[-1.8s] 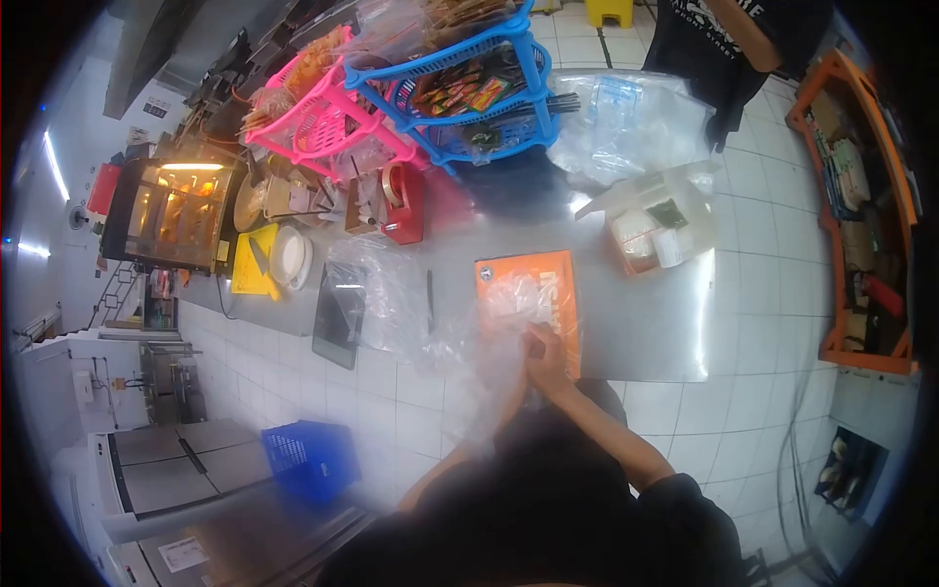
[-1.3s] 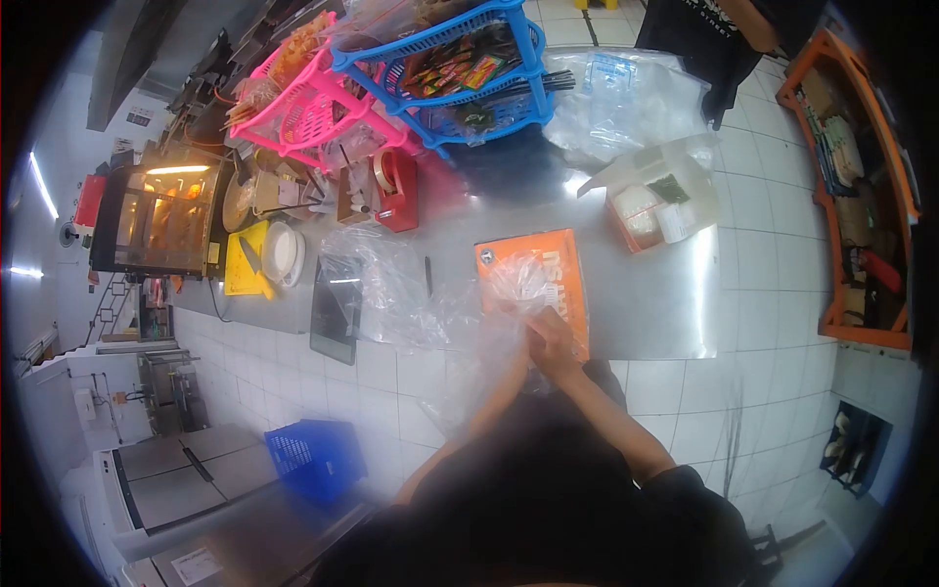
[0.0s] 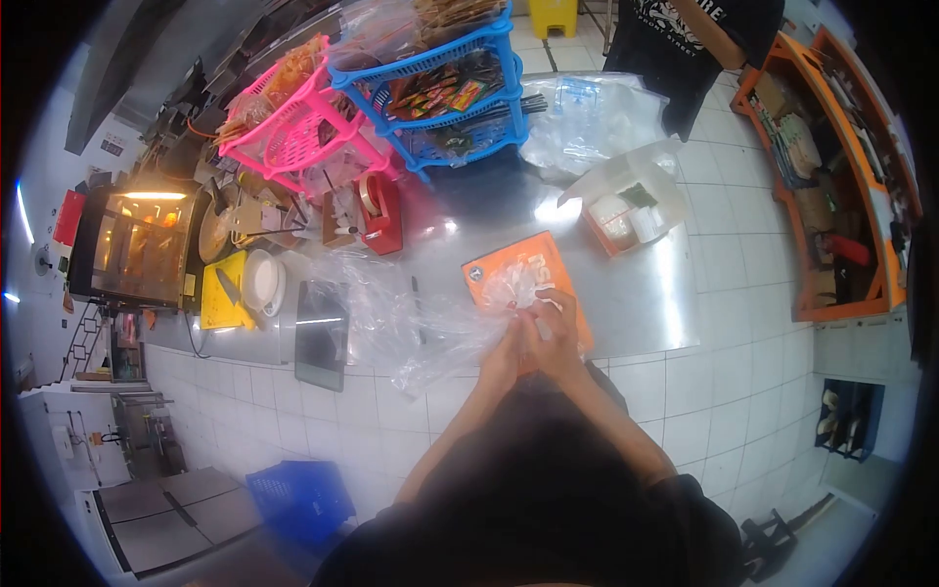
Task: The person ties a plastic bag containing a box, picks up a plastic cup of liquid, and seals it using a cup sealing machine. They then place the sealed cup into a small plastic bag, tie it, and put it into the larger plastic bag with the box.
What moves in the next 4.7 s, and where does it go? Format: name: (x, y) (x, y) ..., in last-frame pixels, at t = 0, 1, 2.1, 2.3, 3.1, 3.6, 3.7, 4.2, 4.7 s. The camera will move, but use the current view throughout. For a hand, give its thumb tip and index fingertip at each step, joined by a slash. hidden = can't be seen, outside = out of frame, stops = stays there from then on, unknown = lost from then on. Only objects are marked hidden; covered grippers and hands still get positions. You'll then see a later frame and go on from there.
large clear plastic bag: (477, 326) (494, 314) (499, 309) (530, 317) stops
small clear plastic bag: hidden hidden hidden hidden (573, 115) (574, 107) (572, 107) (573, 107) (577, 88)
left hand: (510, 316)/(517, 307) (530, 318)/(530, 307) (476, 286)/(483, 264) (474, 204)/(485, 185) (589, 158)/(581, 152) (590, 122)/(561, 103) (588, 125)/(561, 104) (579, 127)/(563, 110) (577, 133)/(559, 96)
right hand: (526, 312)/(537, 294) (531, 307)/(536, 280) (738, 346)/(778, 203) (795, 158)/(817, 103) (586, 106)/(571, 86) (584, 93)/(574, 79) (584, 98)/(571, 85) (586, 116)/(568, 81) (597, 55)/(581, 36)

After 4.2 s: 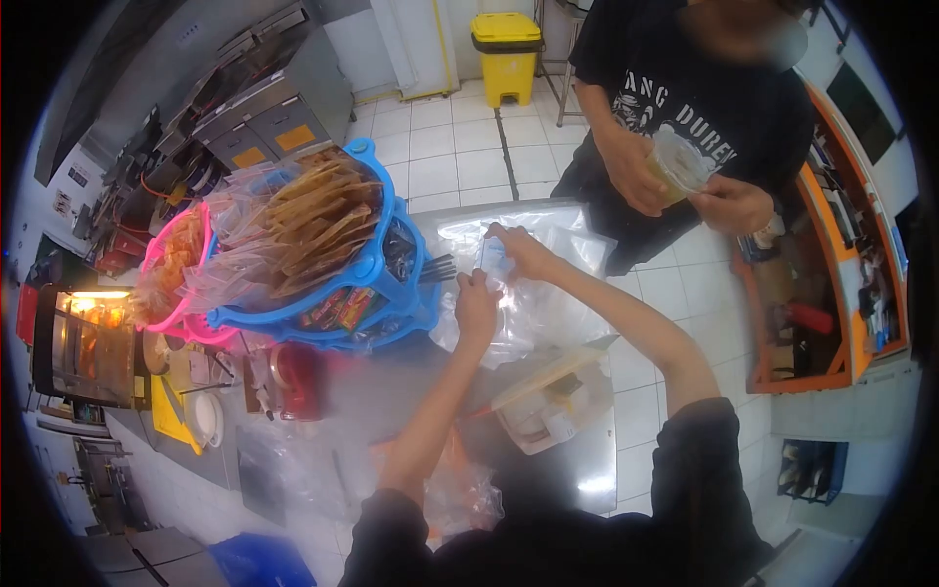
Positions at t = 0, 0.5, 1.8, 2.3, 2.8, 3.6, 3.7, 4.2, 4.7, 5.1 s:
small clear plastic bag: (494, 267) (496, 261) (696, 411) (629, 457) (647, 479) (572, 518) (553, 522) (441, 501) hidden hidden
sealed plastic cup of yellow tea: (676, 167) (676, 167) (676, 167) (676, 167) (676, 167) (676, 167) (619, 443) (586, 468) (655, 490) (750, 449)
left hand: (500, 291)/(482, 273) (498, 296)/(480, 251) (624, 407)/(628, 381) (641, 444)/(635, 415) (625, 476)/(629, 455) (571, 506)/(577, 497) (554, 512)/(559, 504) (458, 495)/(459, 484) (596, 553)/(611, 517) (786, 505)/(799, 472)
right hand: (509, 277)/(491, 233) (520, 235)/(497, 215) (764, 385)/(798, 369) (628, 478)/(686, 432) (660, 480)/(701, 467) (653, 481)/(718, 435) (624, 488)/(670, 434) (585, 493)/(601, 461) (675, 556)/(737, 534) (807, 529)/(854, 497)

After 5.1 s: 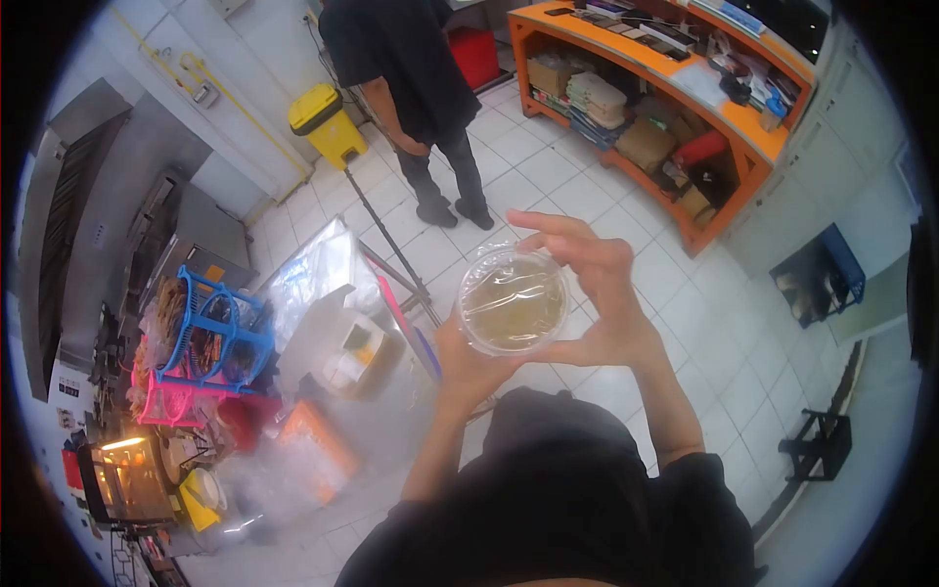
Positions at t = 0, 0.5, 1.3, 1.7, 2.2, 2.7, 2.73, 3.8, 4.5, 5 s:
sealed plastic cup of yellow tea: (514, 301) (557, 120) (555, 34) (521, 24) outside outside outside outside outside outside
left hand: (537, 334)/(502, 284) (586, 140)/(553, 109) (566, 12)/(558, 17) outside/(526, 9) outside outside outside outside outside outside
right hand: (519, 349)/(546, 244) (596, 103)/(599, 47) outside outside outside outside outside outside outside outside

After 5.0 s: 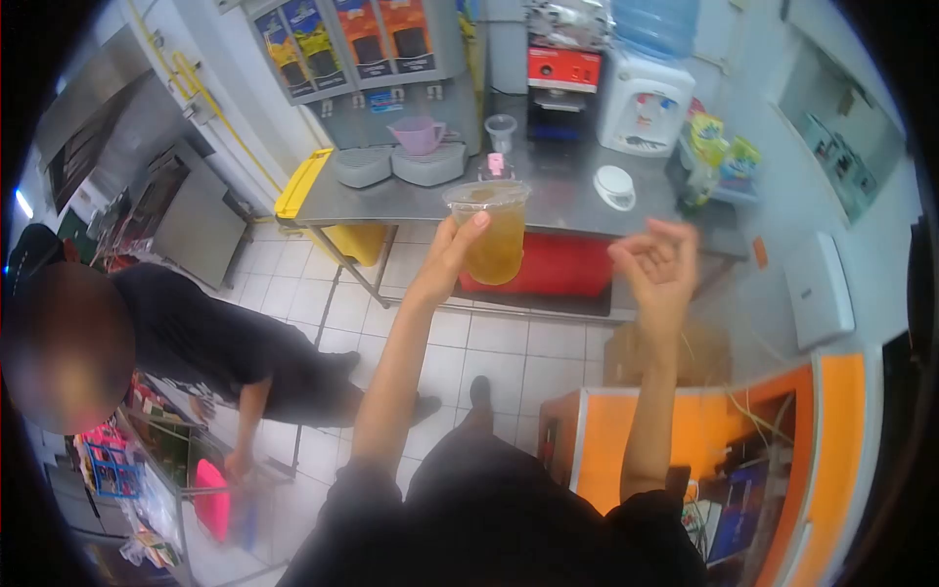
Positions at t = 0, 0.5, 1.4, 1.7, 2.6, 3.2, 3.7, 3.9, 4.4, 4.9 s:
sealed plastic cup of yellow tea: (490, 232) (392, 136) (433, 116) (430, 139) (423, 167) (432, 154) stops
empty clear plastic cup: (500, 135) (500, 135) (500, 135) (500, 135) (510, 126) (487, 140) (498, 159) (502, 162) (500, 165) (473, 161)
empty clear plastic cup: (500, 128) (500, 128) (500, 128) (500, 128) (510, 122) (493, 141) (503, 168) (506, 173) (509, 164) (482, 117)
left hand: (481, 211)/(501, 206) (383, 123)/(400, 125) (418, 116)/(426, 125) (420, 139)/(419, 150) (439, 170)/(412, 172) (456, 174)/(408, 176) (512, 179)/(476, 155) (518, 183)/(483, 162) (520, 181)/(487, 174) (493, 169)/(453, 170)
right hand: (617, 247)/(644, 221) (415, 141)/(420, 120) (475, 124)/(465, 101) (469, 140)/(463, 113) (512, 133)/(503, 118) (497, 136)/(493, 122) (496, 155)/(484, 145) (502, 158)/(490, 146) (511, 141)/(500, 130) (494, 108)/(483, 96)

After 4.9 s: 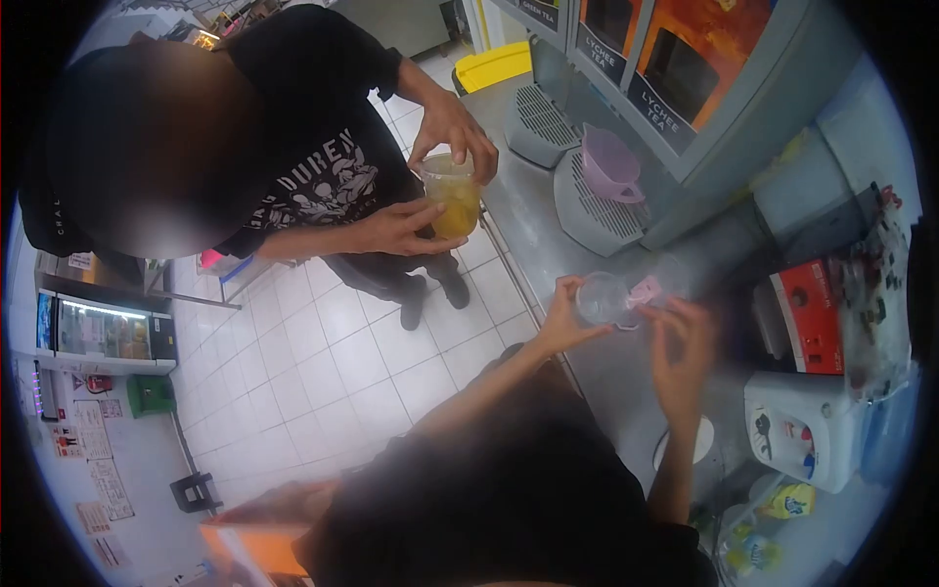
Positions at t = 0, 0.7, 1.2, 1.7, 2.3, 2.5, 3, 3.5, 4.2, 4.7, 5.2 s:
sealed plastic cup of yellow tea: (452, 197) (452, 197) (460, 186) (440, 183) (457, 193) (480, 208) (541, 271) (521, 276) (541, 231) (551, 242) (551, 247)
empty clear plastic cup: (600, 299) hidden hidden hidden (531, 273) (541, 293) (550, 276) (557, 259) (552, 240) stops
empty clear plastic cup: (659, 286) hidden hidden hidden (597, 291) (597, 291) (597, 291) (597, 291) (597, 291) hidden hidden
left hand: (609, 326)/(578, 276) (471, 239)/(457, 212) (462, 226)/(448, 200) (445, 217)/(433, 193) (453, 219)/(430, 196) (484, 233)/(452, 204) (559, 301)/(537, 257) (525, 285)/(522, 260) (537, 213)/(544, 206) (555, 205)/(561, 203) (554, 204)/(564, 207)
right hand: (664, 321)/(674, 294) (487, 249)/(458, 218) (504, 245)/(470, 214) (461, 235)/(426, 207) (519, 300)/(506, 287) (529, 322)/(519, 312) (553, 292)/(554, 280) (541, 290)/(544, 269) (568, 219)/(585, 185) (564, 214)/(597, 183) (565, 216)/(589, 181)

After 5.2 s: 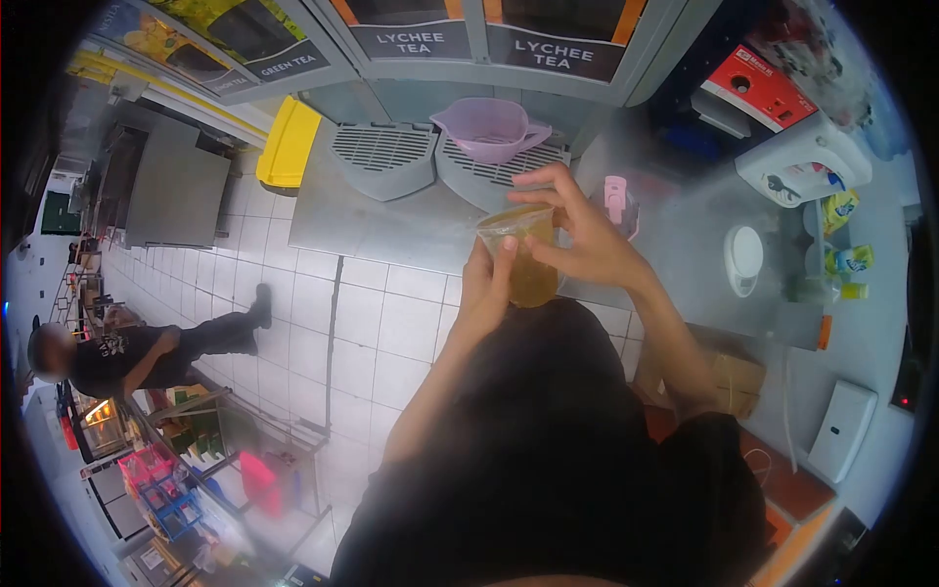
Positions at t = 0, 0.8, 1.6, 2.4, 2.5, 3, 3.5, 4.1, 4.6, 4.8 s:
sealed plastic cup of yellow tea: (524, 254) (519, 256) (529, 248) (573, 251) (576, 248) (590, 242) (596, 252) (571, 233) (567, 196) (571, 189)
empty clear plastic cup: (547, 271) (547, 271) (547, 271) (547, 271) (547, 271) (547, 271) (547, 271) (527, 257) (523, 249) (529, 244)
left hand: (508, 232)/(506, 217) (485, 231)/(509, 224) (517, 224)/(495, 191) (549, 224)/(559, 204) (552, 222)/(565, 201) (562, 223)/(581, 201) (531, 291)/(516, 217) (563, 276)/(533, 219) (581, 260)/(535, 202) (589, 256)/(540, 194)
right hand: (534, 237)/(520, 180) (518, 239)/(516, 182) (521, 232)/(543, 181) (559, 231)/(586, 183) (565, 229)/(592, 179) (578, 231)/(603, 182) (585, 246)/(603, 208) (567, 241)/(572, 194) (581, 224)/(565, 178) (593, 221)/(571, 175)

